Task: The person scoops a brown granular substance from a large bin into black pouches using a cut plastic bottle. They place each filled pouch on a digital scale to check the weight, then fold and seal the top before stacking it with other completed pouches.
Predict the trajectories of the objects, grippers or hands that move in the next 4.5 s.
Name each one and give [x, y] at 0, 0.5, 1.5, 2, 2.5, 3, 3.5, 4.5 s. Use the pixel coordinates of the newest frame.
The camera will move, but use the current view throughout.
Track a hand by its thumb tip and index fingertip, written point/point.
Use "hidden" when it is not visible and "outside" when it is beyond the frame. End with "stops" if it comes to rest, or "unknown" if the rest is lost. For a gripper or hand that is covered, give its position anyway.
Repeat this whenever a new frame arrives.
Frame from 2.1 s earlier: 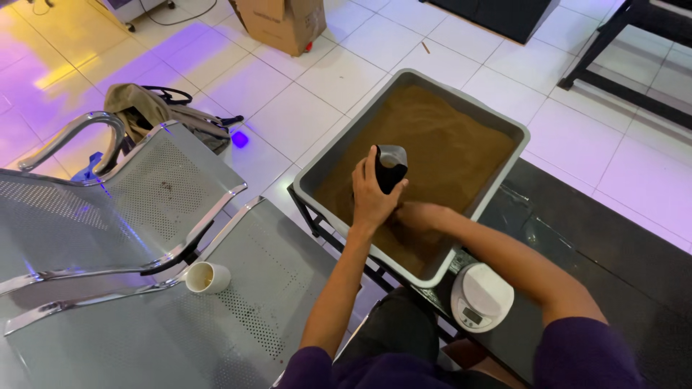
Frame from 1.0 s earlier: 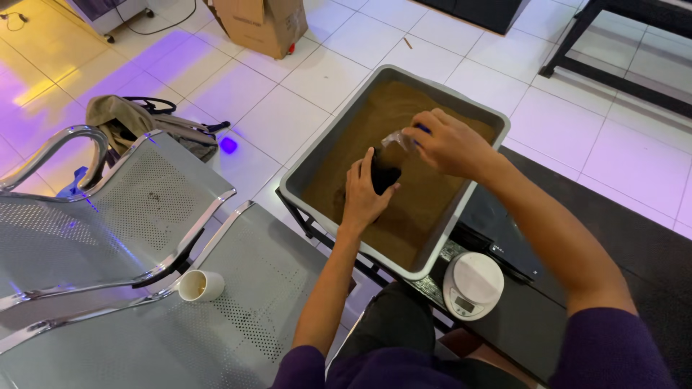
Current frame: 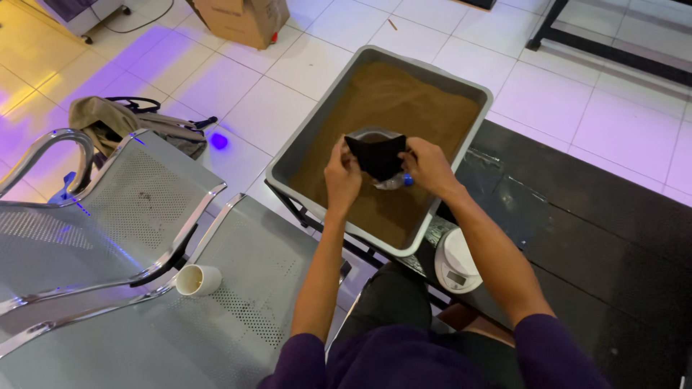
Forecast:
black stand-up pouch: [376, 153] [392, 157] [587, 295] [556, 267] [483, 241] [479, 241] [479, 241] [445, 189]
left hand: [353, 161]/[345, 136] [364, 158]/[370, 154] [563, 274]/[580, 266] [526, 251]/[533, 250] [452, 235]/[463, 224] [431, 240]/[437, 233] [444, 240]/[448, 223] [436, 208]/[443, 209]
right hand: [400, 153]/[404, 152] [416, 161]/[419, 162] [601, 309]/[614, 306] [568, 282]/[572, 280] [498, 257]/[508, 248] [511, 276]/[513, 271] [506, 267]/[513, 256] [468, 217]/[491, 193]

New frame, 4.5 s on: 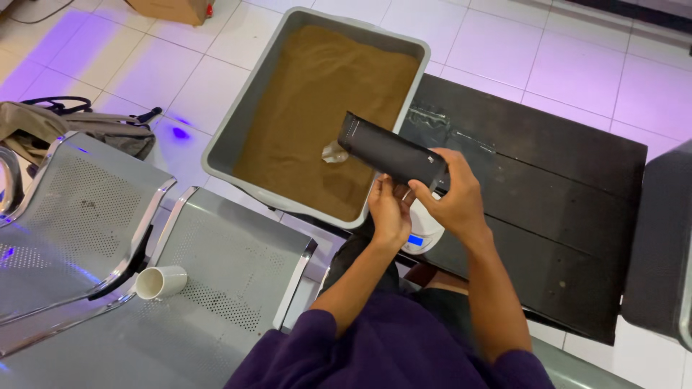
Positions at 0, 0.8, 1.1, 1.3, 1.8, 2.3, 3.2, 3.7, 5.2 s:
black stand-up pouch: [391, 153] [398, 158] [433, 195] [434, 205] [433, 206] [433, 206] [409, 167] [402, 161] [431, 212]
left hand: [387, 174]/[393, 174] [387, 174]/[388, 168] [406, 193]/[410, 190] [409, 202]/[415, 200] [385, 203]/[392, 197] [394, 206]/[399, 195] [396, 187]/[401, 184] [393, 180]/[394, 170] [389, 206]/[393, 195]
right hand: [412, 180]/[432, 152] [444, 183]/[443, 179] [449, 210]/[453, 210] [452, 220]/[455, 218] [467, 232]/[467, 227] [463, 232]/[463, 226] [426, 200]/[457, 166] [424, 190]/[445, 163] [456, 233]/[455, 227]

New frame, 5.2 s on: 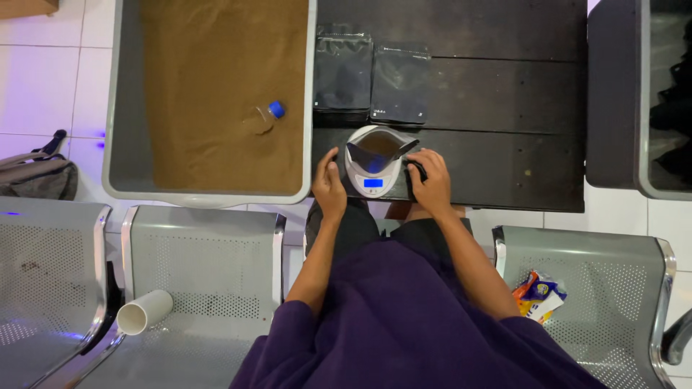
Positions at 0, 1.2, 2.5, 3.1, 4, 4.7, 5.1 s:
black stand-up pouch: [378, 150] [325, 120] [365, 131] [377, 150] [379, 150] [469, 157] [466, 154]
left hand: [332, 161]/[333, 148] [328, 141]/[333, 135] [338, 148]/[342, 144] [328, 154]/[331, 141] [354, 154]/[351, 148] [462, 156]/[466, 138] [460, 150]/[469, 142]
right hand: [409, 163]/[406, 158] [360, 161]/[368, 120] [390, 151]/[394, 149] [418, 153]/[419, 145] [401, 151]/[406, 142] [474, 162]/[489, 143] [468, 154]/[476, 143]

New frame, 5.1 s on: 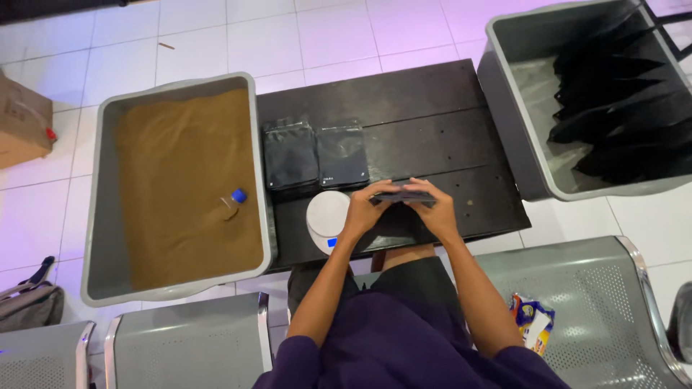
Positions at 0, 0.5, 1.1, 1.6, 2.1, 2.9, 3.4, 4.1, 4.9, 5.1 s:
black stand-up pouch: [402, 200] [400, 201] [407, 198] [409, 193] [532, 143] [606, 124] hidden hidden hidden hidden
black stand-up pouch: [342, 155] [342, 155] [342, 155] [342, 155] [342, 155] [342, 155] [342, 155] [332, 150] [371, 159] [373, 155]
left hand: [394, 198]/[397, 190] [400, 196]/[400, 191] [397, 197]/[404, 189] [395, 196]/[403, 185] [501, 155]/[540, 137] [616, 127]/[630, 116] [532, 132]/[541, 110] [301, 163]/[296, 147] [324, 161]/[318, 143] [320, 162]/[323, 156]
right hand: [402, 200]/[405, 189] [400, 197]/[404, 192] [419, 194]/[418, 190] [417, 198]/[426, 171] [509, 159]/[556, 135] [591, 146]/[614, 123] [519, 135]/[530, 119] [329, 188]/[326, 168] [420, 158]/[408, 167] [427, 148]/[415, 152]

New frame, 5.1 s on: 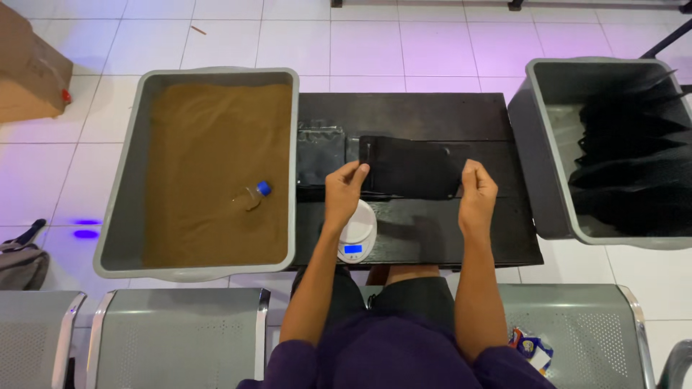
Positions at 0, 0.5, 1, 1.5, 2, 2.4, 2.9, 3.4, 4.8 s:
black stand-up pouch: [413, 169] [415, 180] [412, 187] [411, 186] [405, 171] [400, 179] [385, 177] [387, 166] [407, 183]
left hand: [366, 166]/[370, 161] [366, 178]/[373, 176] [371, 181]/[377, 180] [371, 179]/[377, 178] [391, 184]/[393, 179] [402, 183]/[404, 177] [401, 196]/[396, 200] [399, 191]/[396, 197] [349, 163]/[354, 171]
right hand: [470, 170]/[458, 172] [453, 175]/[472, 155] [442, 177]/[467, 159] [445, 182]/[484, 149] [395, 192]/[405, 170] [404, 192]/[413, 172] [406, 191]/[406, 188] [429, 182]/[425, 192] [424, 207]/[432, 184]

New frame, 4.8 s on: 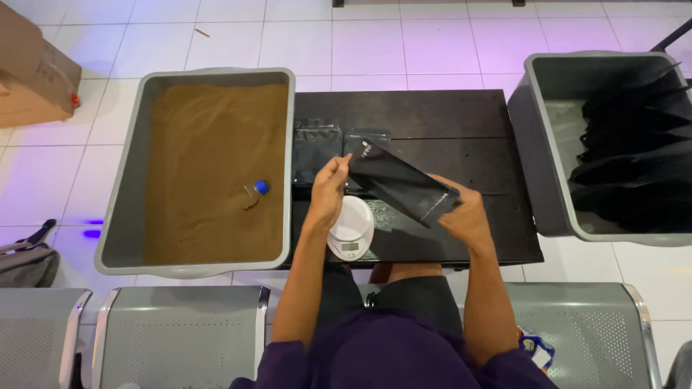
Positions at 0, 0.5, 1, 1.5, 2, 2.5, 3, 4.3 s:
cut clear plastic bottle scoop with blue cap: [249, 194] [249, 194] [249, 194] [249, 194] [249, 194] [249, 194] hidden [250, 172]
black stand-up pouch: [402, 182] [405, 174] [413, 191] [414, 184] [405, 185] [420, 168] [254, 146] [166, 187]
left hand: [344, 162]/[349, 169] [365, 169]/[359, 146] [370, 207]/[401, 155] [377, 202]/[391, 150] [390, 217]/[390, 156] [424, 197]/[415, 141] [283, 160]/[217, 128] [199, 193]/[125, 179]
right hand: [418, 205]/[425, 182] [445, 204]/[449, 210] [444, 205]/[457, 221] [430, 195]/[449, 208] [415, 218]/[416, 197] [417, 199]/[454, 138] [294, 147]/[288, 131] [263, 174]/[253, 162]

